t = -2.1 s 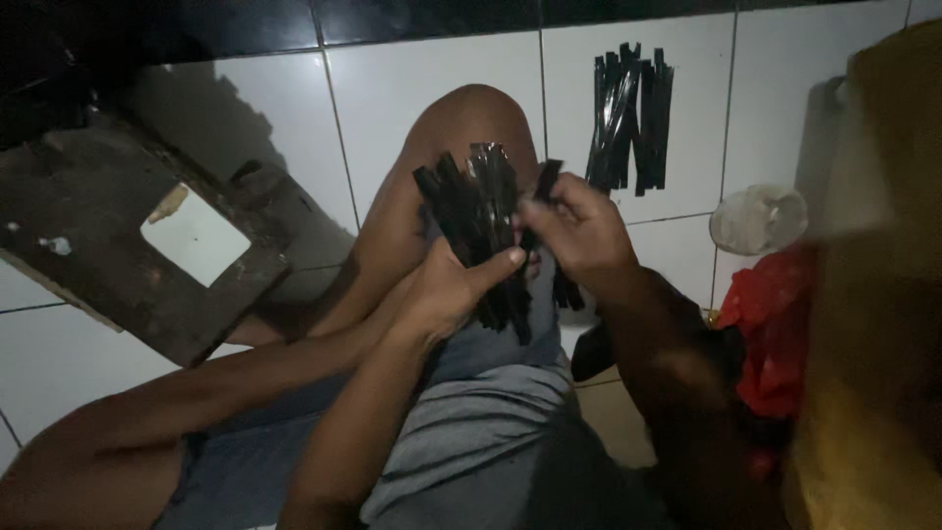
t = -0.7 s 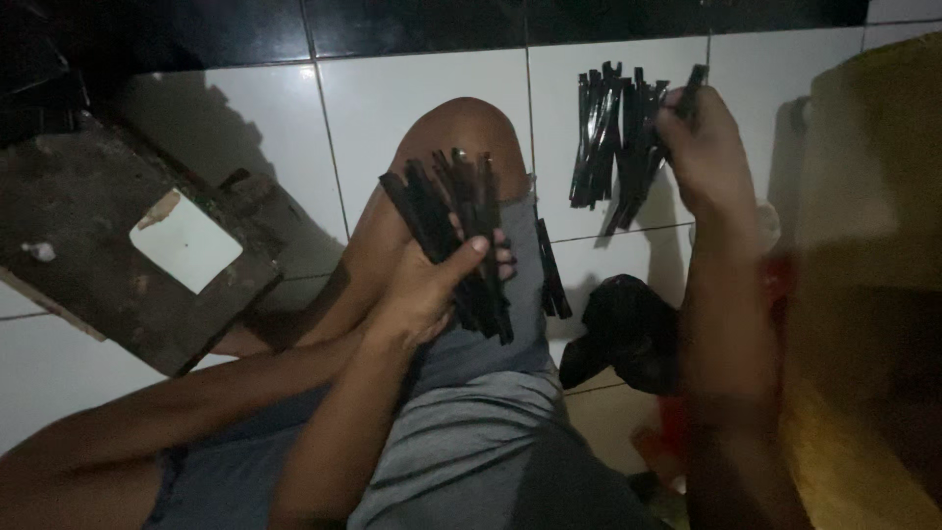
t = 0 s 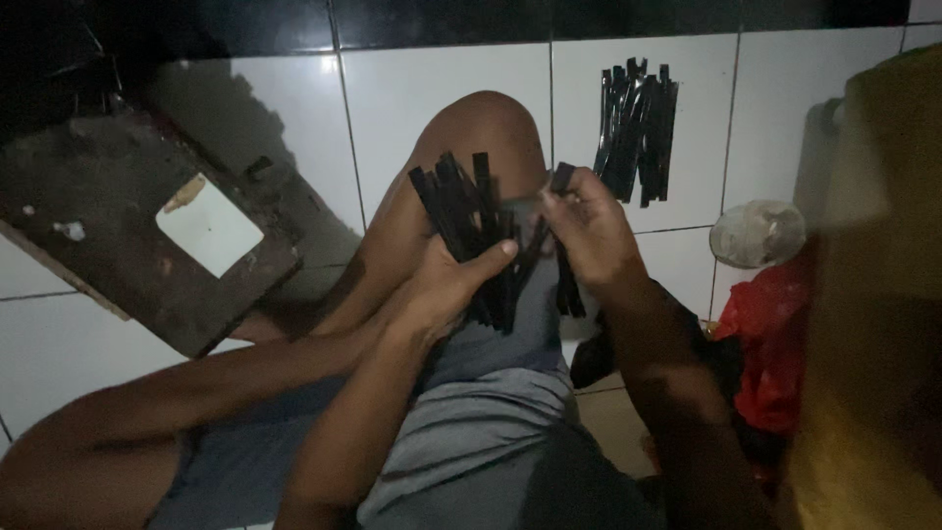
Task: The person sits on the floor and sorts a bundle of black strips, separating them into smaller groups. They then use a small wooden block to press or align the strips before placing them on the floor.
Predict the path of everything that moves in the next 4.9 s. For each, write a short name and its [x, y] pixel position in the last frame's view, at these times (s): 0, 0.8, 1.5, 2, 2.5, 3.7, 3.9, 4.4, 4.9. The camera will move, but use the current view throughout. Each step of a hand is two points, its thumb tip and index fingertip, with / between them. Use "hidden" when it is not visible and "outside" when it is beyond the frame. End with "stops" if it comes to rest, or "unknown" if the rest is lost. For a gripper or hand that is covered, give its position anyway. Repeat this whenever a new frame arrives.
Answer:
bundle of black strips: [471, 238] [460, 234] [494, 242] [479, 242] [462, 239] [496, 280] [476, 267] [479, 258] [492, 268]
left hand: [515, 244]/[521, 234] [504, 240]/[506, 232] [523, 265]/[524, 258] [507, 255]/[518, 239] [488, 233]/[496, 231] [517, 298]/[540, 290] [491, 254]/[517, 234] [501, 246]/[505, 199] [498, 282]/[508, 277]
right hand: [545, 201]/[540, 201] [678, 94]/[676, 92] [515, 215]/[522, 174] [544, 194]/[533, 185] [572, 168]/[568, 156] [532, 234]/[528, 238] [539, 214]/[530, 226] [694, 121]/[691, 119] [501, 242]/[501, 225]

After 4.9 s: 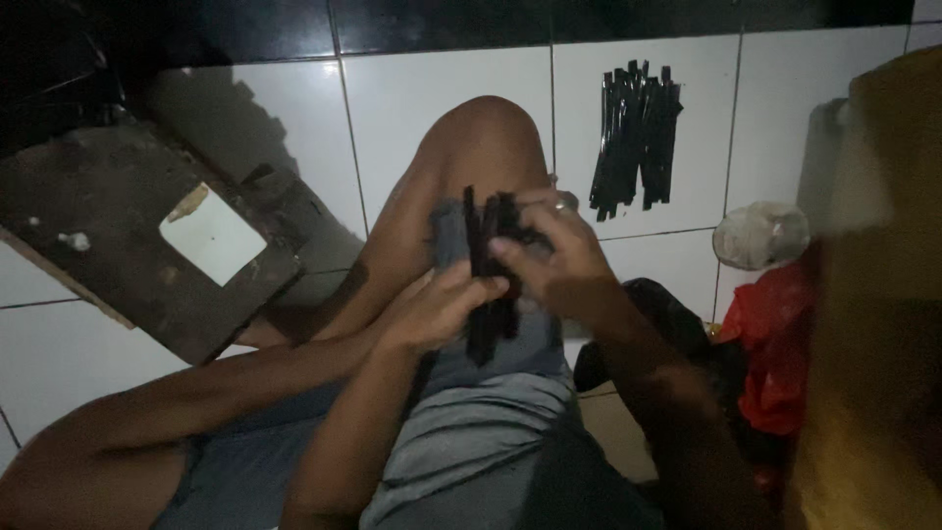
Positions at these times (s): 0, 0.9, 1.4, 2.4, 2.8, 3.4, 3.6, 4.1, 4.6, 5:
bundle of black strips: [490, 272] [445, 251] [484, 261] [504, 274] [506, 272] [503, 256] [477, 241] [465, 238] [474, 237] [484, 239]
narrow black strip: [568, 291] [568, 291] [568, 291] [568, 291] [568, 291] [568, 291] [568, 291] [568, 291] [566, 259] [574, 262]
left hand: [496, 286]/[506, 281] [477, 247]/[474, 208] [512, 262]/[522, 266] [511, 275]/[503, 224] [495, 258]/[498, 228] [489, 249]/[489, 215] [475, 246]/[479, 220] [456, 238]/[463, 212] [457, 242]/[466, 219] [467, 244]/[475, 221]
right hand: [499, 247]/[500, 230] [613, 158]/[600, 162] [562, 203]/[566, 171] [509, 259]/[513, 243] [535, 227]/[537, 218] [512, 232]/[518, 227] [531, 230]/[534, 225] [646, 133]/[682, 113] [555, 257]/[565, 250] [561, 258]/[569, 256]

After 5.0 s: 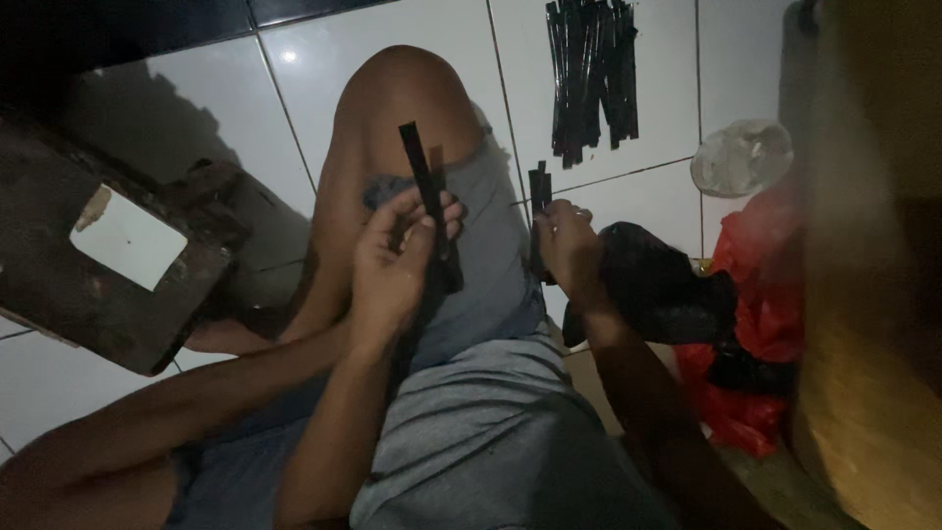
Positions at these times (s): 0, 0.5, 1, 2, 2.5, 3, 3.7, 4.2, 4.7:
bundle of black strips: [431, 206] [465, 214] [497, 210] [687, 119] stops
narrow black strip: [546, 218] [543, 223] [566, 223] [644, 134] stops
pair of narrow black strips: hidden hidden [531, 222] [531, 222] [529, 227] [639, 157] [582, 217] [682, 148] [684, 112]
left hand: [427, 216]/[433, 190] [455, 231]/[465, 210] [485, 229]/[488, 207] [497, 217]/[506, 194] [493, 218]/[506, 199] [483, 223]/[497, 206] [491, 220]/[506, 202] [493, 227]/[509, 211] [496, 222]/[514, 208]
right hand: [541, 217]/[549, 214] [540, 219]/[551, 208] [566, 211]/[565, 210] [636, 137]/[667, 112] [530, 239]/[540, 206] [636, 155]/[634, 142] [583, 188]/[566, 188] [672, 134]/[679, 102] [704, 119]/[723, 98]

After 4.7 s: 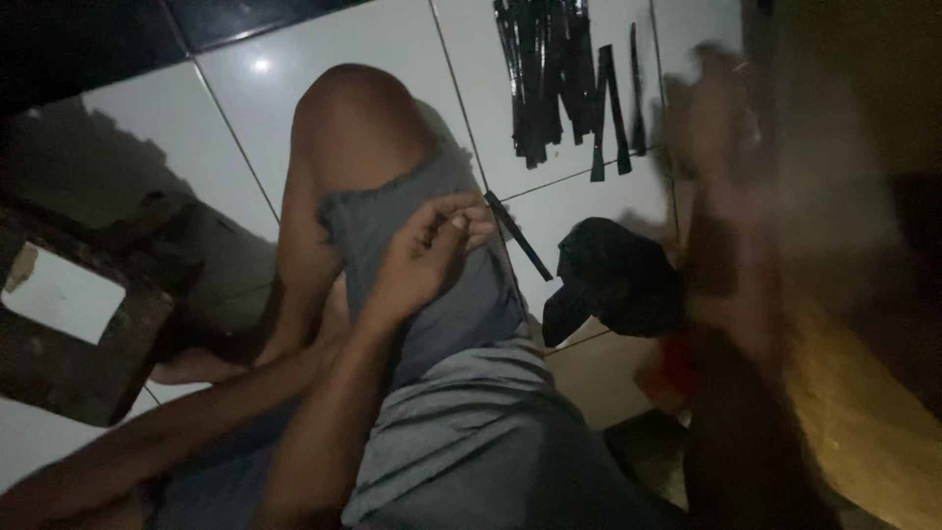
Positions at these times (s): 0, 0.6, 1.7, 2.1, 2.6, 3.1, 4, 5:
pair of narrow black strips: [640, 88] [640, 88] [613, 36] [592, 6] [588, 20] [594, 41] [593, 22] hidden
left hand: [460, 219]/[478, 202] [456, 219]/[474, 202] [459, 204]/[479, 186] [463, 204]/[482, 189] [462, 207]/[481, 192] [460, 208]/[480, 193] [465, 208]/[485, 193] [479, 222]/[492, 207]
right hand: [668, 91]/[686, 67] [522, 232]/[525, 215] [618, 87]/[622, 72] [609, 48]/[607, 30] [594, 46]/[609, 33] [600, 48]/[616, 36] [548, 68]/[617, 11] [482, 117]/[496, 73]

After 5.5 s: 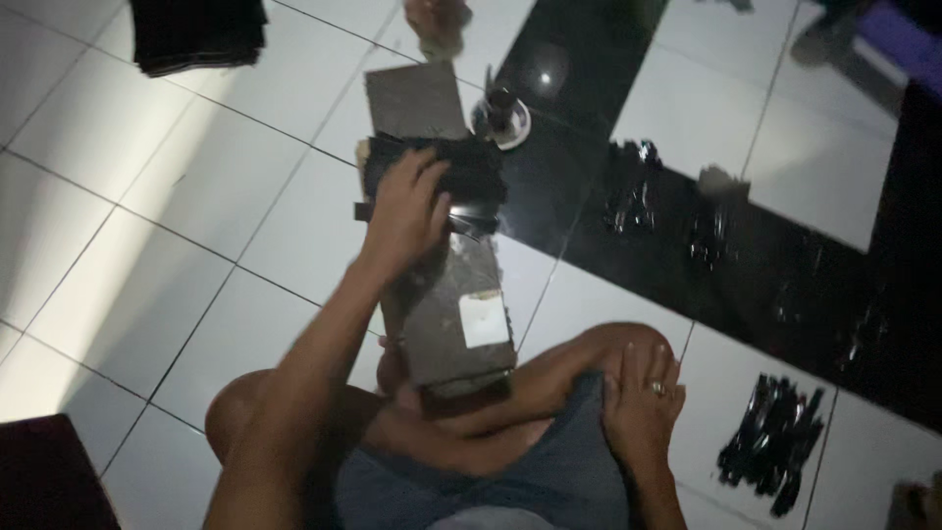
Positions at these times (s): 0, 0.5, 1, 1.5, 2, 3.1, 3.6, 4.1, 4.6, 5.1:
thin black strip: hidden hidden hidden hidden [655, 479] [688, 387] [706, 407] stops
stack of black plastic sheets: [439, 177] [434, 198] [434, 182] [433, 179] [435, 200] stops
wide black plastic strip: [430, 219] [430, 219] [430, 219] hidden hidden hidden hidden [420, 266] [439, 294] [443, 332]
left hand: [453, 203]/[446, 159] [418, 215]/[416, 186] [414, 195]/[386, 151] [415, 196]/[401, 184] [368, 215]/[360, 205] [410, 283]/[410, 272] [444, 270]/[447, 246] [452, 262]/[447, 239] [463, 297]/[466, 289] [483, 344]/[483, 332]
right hand: [608, 374]/[634, 343] [606, 369]/[628, 341] [609, 367]/[629, 342] [694, 451]/[710, 449] [656, 493]/[659, 495] [682, 418]/[688, 414] [667, 395]/[671, 384] [619, 413]/[650, 388] [625, 417]/[652, 388] [512, 340]/[509, 322]

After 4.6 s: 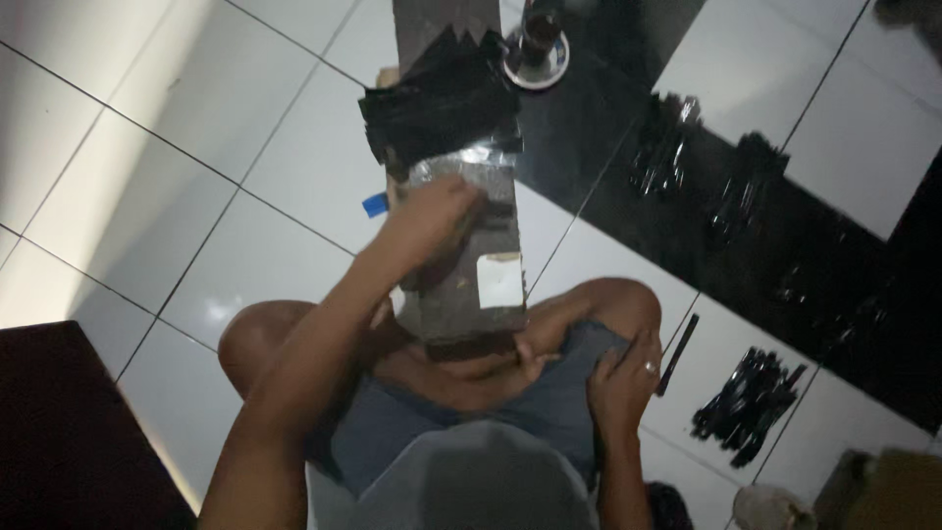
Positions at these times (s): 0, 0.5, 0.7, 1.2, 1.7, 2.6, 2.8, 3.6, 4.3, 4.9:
wide black plastic strip: [456, 213] [461, 264] [454, 273] [456, 278] [458, 278] [472, 280] [476, 281] [484, 276] [485, 289] [495, 290]
left hand: [474, 213]/[478, 204] [489, 267]/[490, 253] [489, 274]/[497, 256] [493, 276]/[500, 264] [491, 279]/[499, 268] [506, 275]/[510, 260] [511, 277]/[514, 264] [518, 276]/[524, 264] [509, 285]/[518, 271] [515, 286]/[522, 274]
right hand: [614, 348]/[645, 324] [521, 267]/[521, 247] [514, 266]/[510, 250] [524, 275]/[516, 261] [526, 279]/[517, 266] [527, 267]/[526, 266] [528, 268]/[530, 262] [529, 259]/[526, 264] [534, 266]/[533, 272] [551, 254]/[545, 264]

